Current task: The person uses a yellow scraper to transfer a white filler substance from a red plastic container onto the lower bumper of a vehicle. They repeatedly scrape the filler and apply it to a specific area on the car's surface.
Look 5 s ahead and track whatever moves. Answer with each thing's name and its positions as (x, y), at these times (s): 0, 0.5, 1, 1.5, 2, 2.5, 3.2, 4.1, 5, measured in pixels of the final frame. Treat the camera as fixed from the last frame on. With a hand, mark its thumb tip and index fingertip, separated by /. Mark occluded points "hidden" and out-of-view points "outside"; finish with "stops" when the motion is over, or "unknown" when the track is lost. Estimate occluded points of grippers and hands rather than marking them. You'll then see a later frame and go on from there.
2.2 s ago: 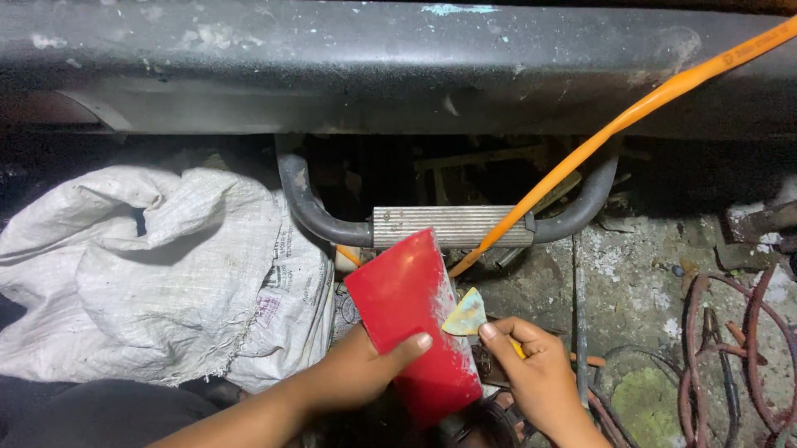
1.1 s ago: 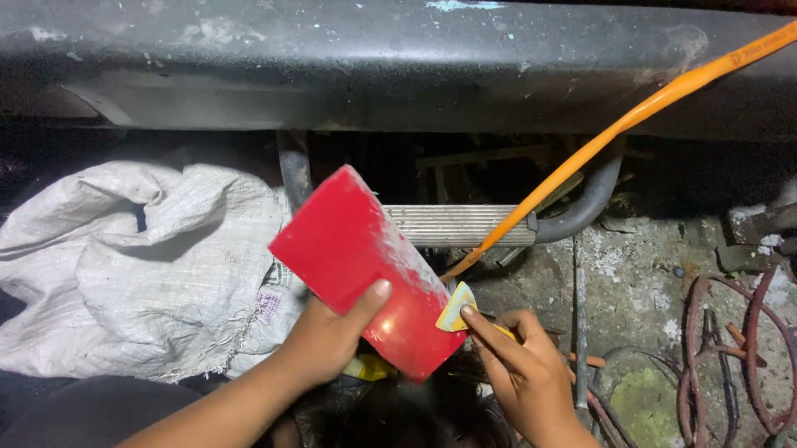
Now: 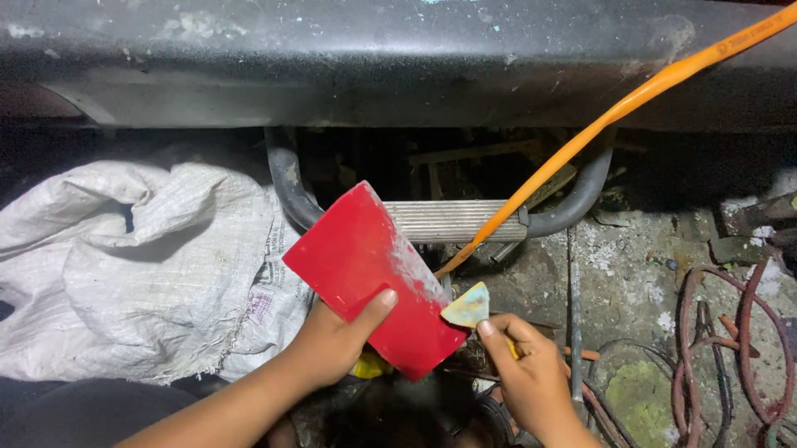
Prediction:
red plastic spreader sheet: (375, 279) (408, 326) (395, 309) (390, 307) (390, 296) (417, 343) (391, 303) (404, 318) (419, 327)
yellow scraper: (476, 312) (465, 317) (464, 303) (447, 307) (485, 303) (471, 309) (452, 305) (448, 321) (462, 314)
left hand: (388, 297)/(394, 284) (421, 344)/(428, 345) (406, 322)/(410, 308) (404, 319)/(407, 303) (401, 310)/(407, 294) (428, 361)/(432, 362) (385, 326)/(401, 280) (418, 345)/(430, 325) (411, 368)/(427, 296)
right hand: (485, 326)/(478, 341) (473, 329)/(469, 329) (483, 338)/(478, 300) (465, 339)/(460, 304) (507, 323)/(495, 307) (484, 324)/(475, 313) (467, 325)/(460, 307) (465, 350)/(459, 316) (472, 333)/(455, 317)

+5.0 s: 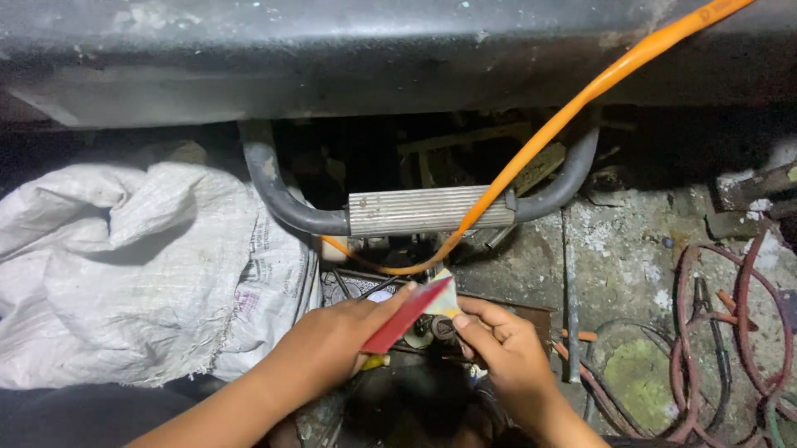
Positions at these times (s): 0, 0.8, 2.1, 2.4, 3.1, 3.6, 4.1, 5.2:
red plastic spreader sheet: (405, 316) (354, 268) (395, 295) (309, 230) (302, 173) (310, 169) stops
yellow scraper: (447, 301) (424, 299) (432, 291) (454, 271) outside outside outside outside
left hand: (398, 357)/(411, 285) (368, 282)/(376, 286) (402, 314)/(384, 331) (308, 239)/(314, 213) (312, 191)/(316, 168) (326, 185)/(332, 168) (330, 190)/(339, 177) (327, 192)/(344, 187)
right hand: (457, 320)/(442, 305) (444, 332)/(431, 301) (450, 326)/(434, 289) (473, 298)/(459, 266) outside (494, 25)/outside (537, 63)/outside outside

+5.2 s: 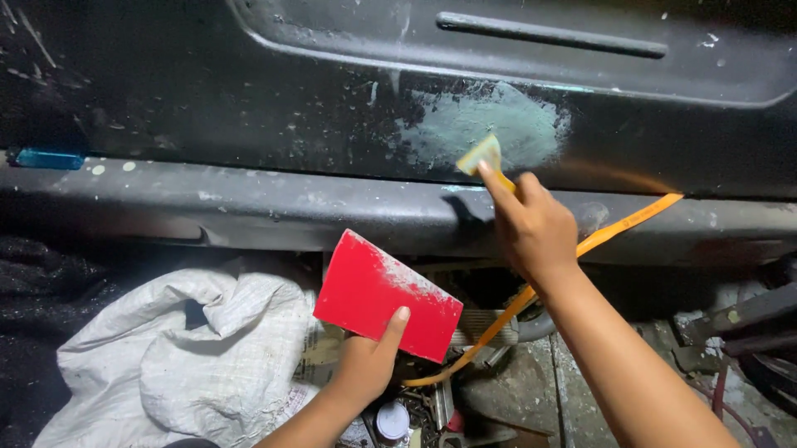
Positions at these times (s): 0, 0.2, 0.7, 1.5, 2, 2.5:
red plastic spreader sheet: (387, 299) (383, 298) (384, 302) (417, 369) (436, 442) (383, 335)
yellow scraper: (486, 162) (496, 148) (526, 289) (481, 391) (499, 387) (475, 397)
left hand: (403, 313)/(405, 308) (399, 312)/(401, 303) (397, 318)/(400, 309) (426, 385)/(429, 382) outside (390, 351)/(393, 337)
right hand: (506, 201)/(485, 167) (528, 187)/(493, 152) (527, 321)/(531, 298) (492, 408)/(490, 403) (506, 411)/(507, 396) (489, 423)/(483, 402)

